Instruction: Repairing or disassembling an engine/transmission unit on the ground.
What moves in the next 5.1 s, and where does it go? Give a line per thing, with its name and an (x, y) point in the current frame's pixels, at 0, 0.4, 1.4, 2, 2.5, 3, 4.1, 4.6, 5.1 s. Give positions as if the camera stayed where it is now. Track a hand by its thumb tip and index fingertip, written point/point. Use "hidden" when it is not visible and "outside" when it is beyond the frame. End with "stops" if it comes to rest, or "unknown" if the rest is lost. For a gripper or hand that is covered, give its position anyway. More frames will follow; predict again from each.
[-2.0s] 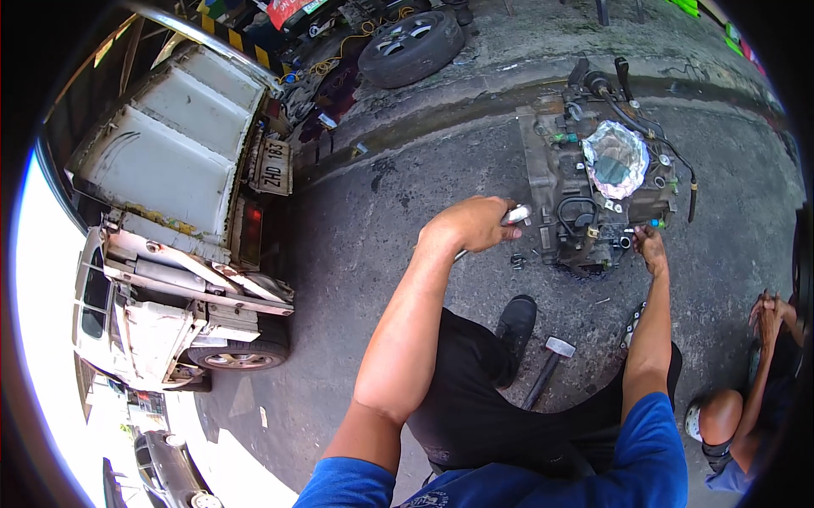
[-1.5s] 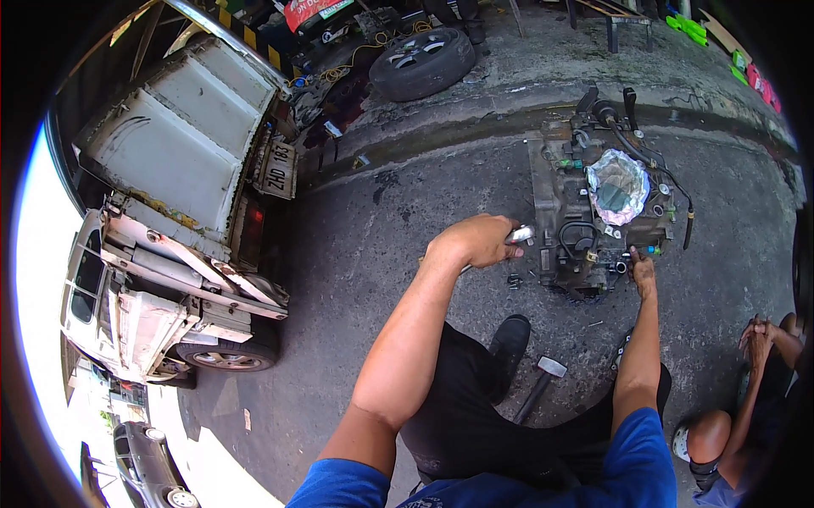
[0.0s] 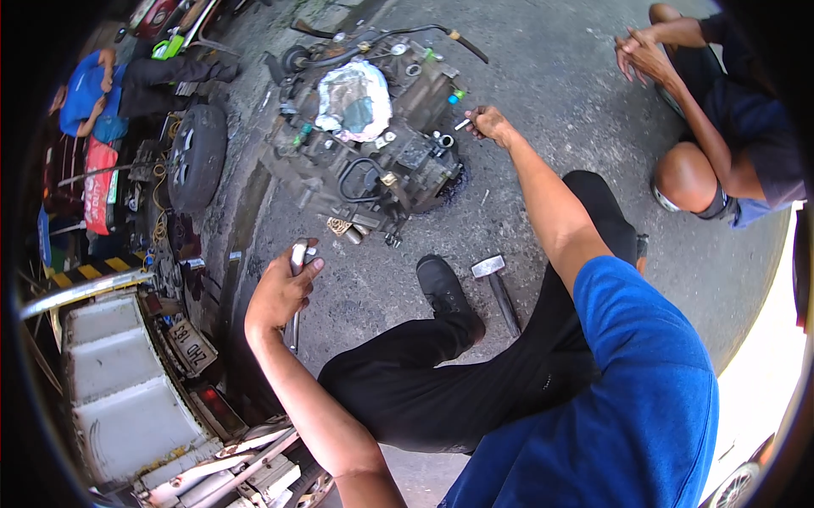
short silver socket tool: (463, 124) (463, 156) stops
right hand: (462, 112)/(466, 122) (466, 144)/(468, 150) (464, 142)/(477, 150) (459, 142)/(473, 153) (460, 139)/(476, 156) (464, 148)/(474, 153) (462, 148)/(470, 153) (462, 148)/(467, 153) (467, 152)/(478, 156)

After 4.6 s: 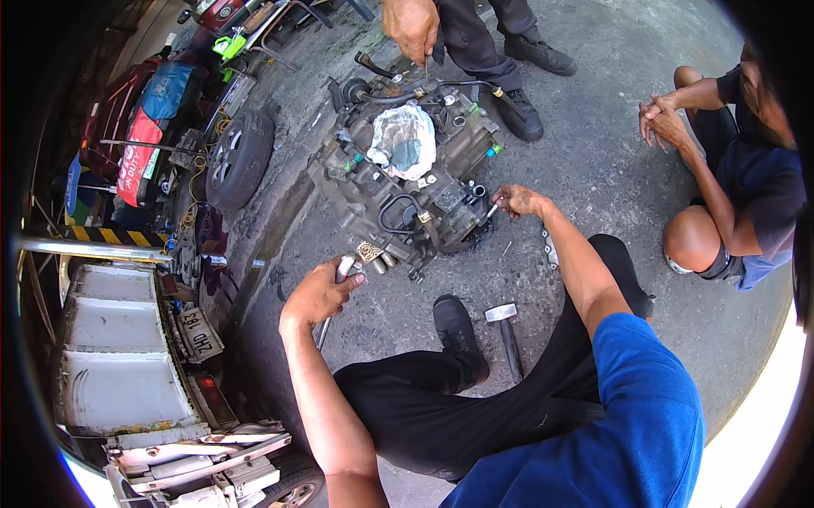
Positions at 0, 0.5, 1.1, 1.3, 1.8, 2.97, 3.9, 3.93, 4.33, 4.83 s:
short silver socket tool: (492, 210) (493, 210) (493, 210) (493, 208) (493, 210) (498, 195) (476, 194) stops
right hand: (492, 198)/(497, 204) (497, 203)/(506, 208) (492, 204)/(504, 211) (489, 196)/(499, 209) (491, 200)/(500, 206) (493, 187)/(503, 194) (478, 182)/(484, 184) stops

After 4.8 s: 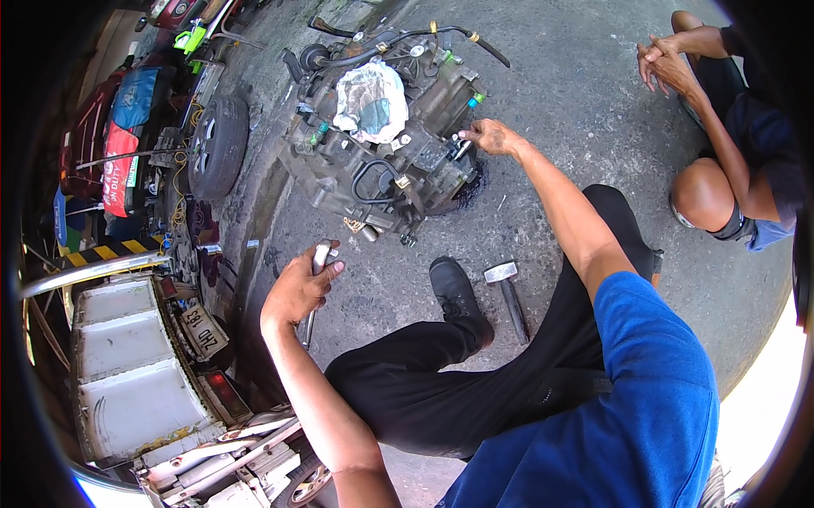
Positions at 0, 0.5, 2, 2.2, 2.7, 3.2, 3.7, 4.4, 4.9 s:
long steel rod tool: (313, 295) (313, 296) (313, 297) (314, 297) (314, 297) (314, 297) (314, 297) (321, 287) (320, 279)

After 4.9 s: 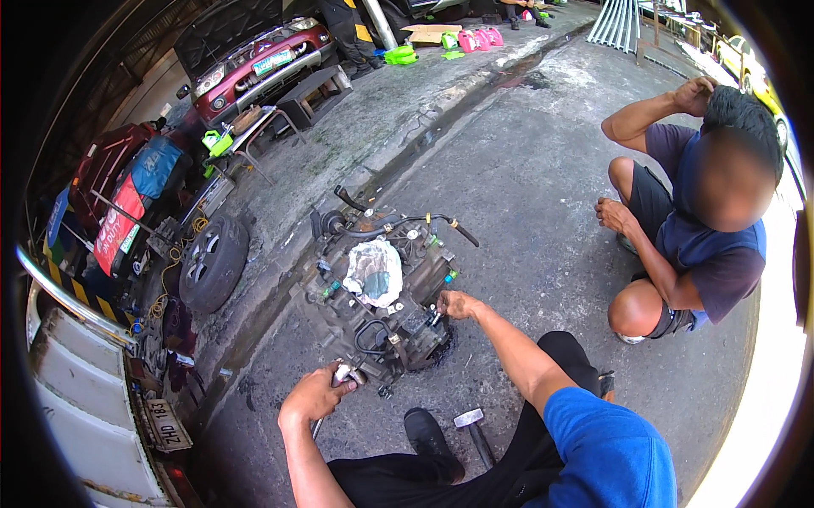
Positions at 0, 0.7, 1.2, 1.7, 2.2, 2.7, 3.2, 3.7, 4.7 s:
long steel rod tool: (326, 401) (331, 399) (324, 399) (323, 397) (343, 412) (396, 394) (441, 376) stops
amber-handled hand tool: hidden hidden hidden hidden hidden (442, 420) (461, 411) stops
left hand: (357, 387)/(341, 373) (359, 386)/(344, 373) (353, 379)/(337, 368) (358, 371)/(343, 378) (380, 394)/(363, 395) (460, 409)/(458, 398) (352, 276)/(332, 268) (345, 286)/(313, 270) (343, 285)/(311, 272)
right hand: (433, 307)/(444, 306) (435, 307)/(452, 309) (435, 307)/(446, 308) (436, 308)/(448, 307) (435, 311)/(439, 307) (437, 309)/(448, 307) (435, 308)/(443, 307) (436, 308)/(444, 308) (450, 317)/(458, 321)

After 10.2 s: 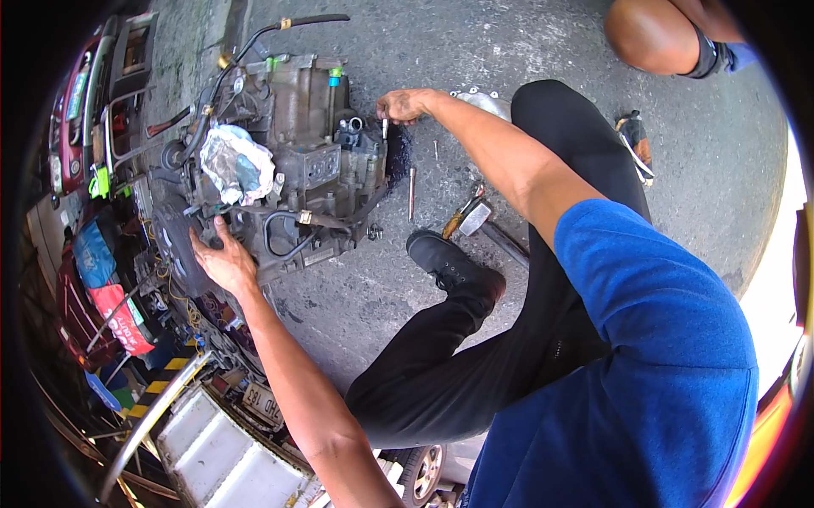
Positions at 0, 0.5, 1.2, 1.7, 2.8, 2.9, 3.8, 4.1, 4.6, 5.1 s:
short silver socket tool: (385, 127) (385, 128) (386, 91) (441, 28) (361, 118) (359, 118) stops
right hand: (372, 110)/(386, 122) (380, 116)/(388, 109) (382, 78)/(390, 86) (438, 15)/(441, 21) (364, 105)/(375, 110) (364, 107)/(371, 111) (349, 112)/(366, 109) (347, 111)/(367, 111) (347, 108)/(369, 109) (347, 112)/(364, 114)

